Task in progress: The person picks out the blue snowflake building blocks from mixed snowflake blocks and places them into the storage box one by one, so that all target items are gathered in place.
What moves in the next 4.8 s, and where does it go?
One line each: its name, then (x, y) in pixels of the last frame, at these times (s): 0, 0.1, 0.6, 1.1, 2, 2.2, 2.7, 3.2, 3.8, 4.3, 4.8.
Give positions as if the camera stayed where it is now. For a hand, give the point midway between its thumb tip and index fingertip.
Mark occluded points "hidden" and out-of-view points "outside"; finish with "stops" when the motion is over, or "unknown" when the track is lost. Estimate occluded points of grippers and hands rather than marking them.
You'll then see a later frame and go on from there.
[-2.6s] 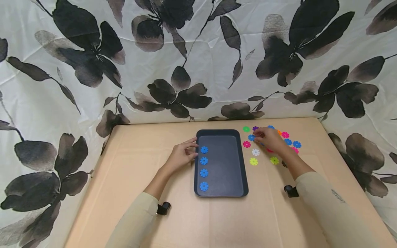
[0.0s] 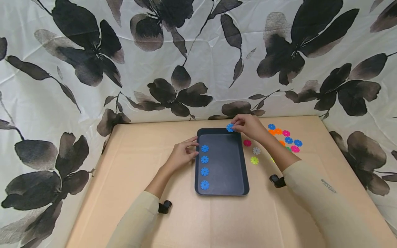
blue snowflake block: (230, 128) (227, 128) (217, 134) (211, 136) (206, 138) stops
right hand: (231, 127) (228, 127) (217, 132) (211, 134) (208, 136) (207, 136) (206, 136) (214, 130) (241, 124) (262, 135) (265, 141)

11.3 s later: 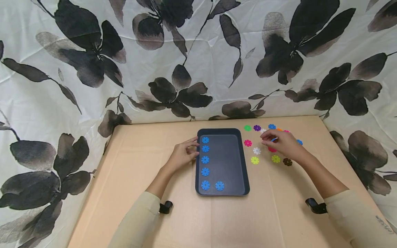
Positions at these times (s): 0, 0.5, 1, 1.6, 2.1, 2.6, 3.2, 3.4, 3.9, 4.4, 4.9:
blue snowflake block: (273, 141) (273, 141) (273, 140) (274, 139) (275, 139) (268, 138) (250, 140) (244, 144) (230, 154) (221, 163) (219, 168)
right hand: (262, 142) (275, 137) (273, 140) (273, 141) (274, 140) (268, 137) (249, 139) (242, 144) (227, 154) (218, 163) (215, 168)

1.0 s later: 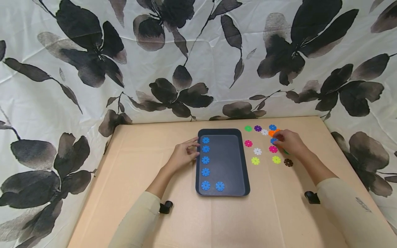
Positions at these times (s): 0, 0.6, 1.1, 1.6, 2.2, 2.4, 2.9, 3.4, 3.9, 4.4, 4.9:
blue snowflake block: (274, 141) (275, 140) (275, 140) (269, 139) (251, 141) (244, 145) (230, 155) (222, 163) (219, 168) (219, 171) (219, 173)
right hand: (274, 141) (274, 141) (275, 141) (268, 137) (250, 140) (242, 144) (227, 154) (218, 163) (215, 169) (216, 171) (216, 173)

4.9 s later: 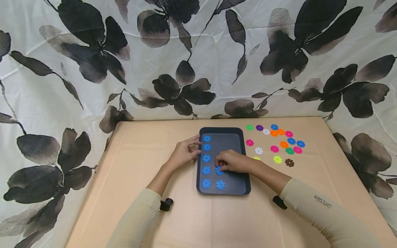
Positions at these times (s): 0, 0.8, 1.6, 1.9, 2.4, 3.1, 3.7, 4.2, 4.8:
blue snowflake block: (301, 144) (301, 144) (301, 144) (301, 144) (301, 144) (305, 130) (305, 131) (301, 129) (285, 126)
right hand: (217, 170) (220, 168) (255, 139) (275, 134) (296, 128) (297, 133) (298, 132) (295, 129) (278, 127)

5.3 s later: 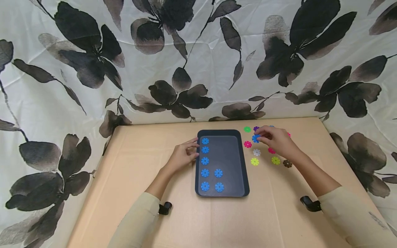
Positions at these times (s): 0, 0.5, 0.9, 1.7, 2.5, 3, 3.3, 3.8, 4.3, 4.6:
blue snowflake block: (256, 138) (235, 146) (224, 154) (219, 158) (218, 160) stops
right hand: (256, 138) (233, 146) (222, 153) (216, 156) (216, 158) (216, 158) (220, 154) (240, 144) (272, 132) (286, 133)

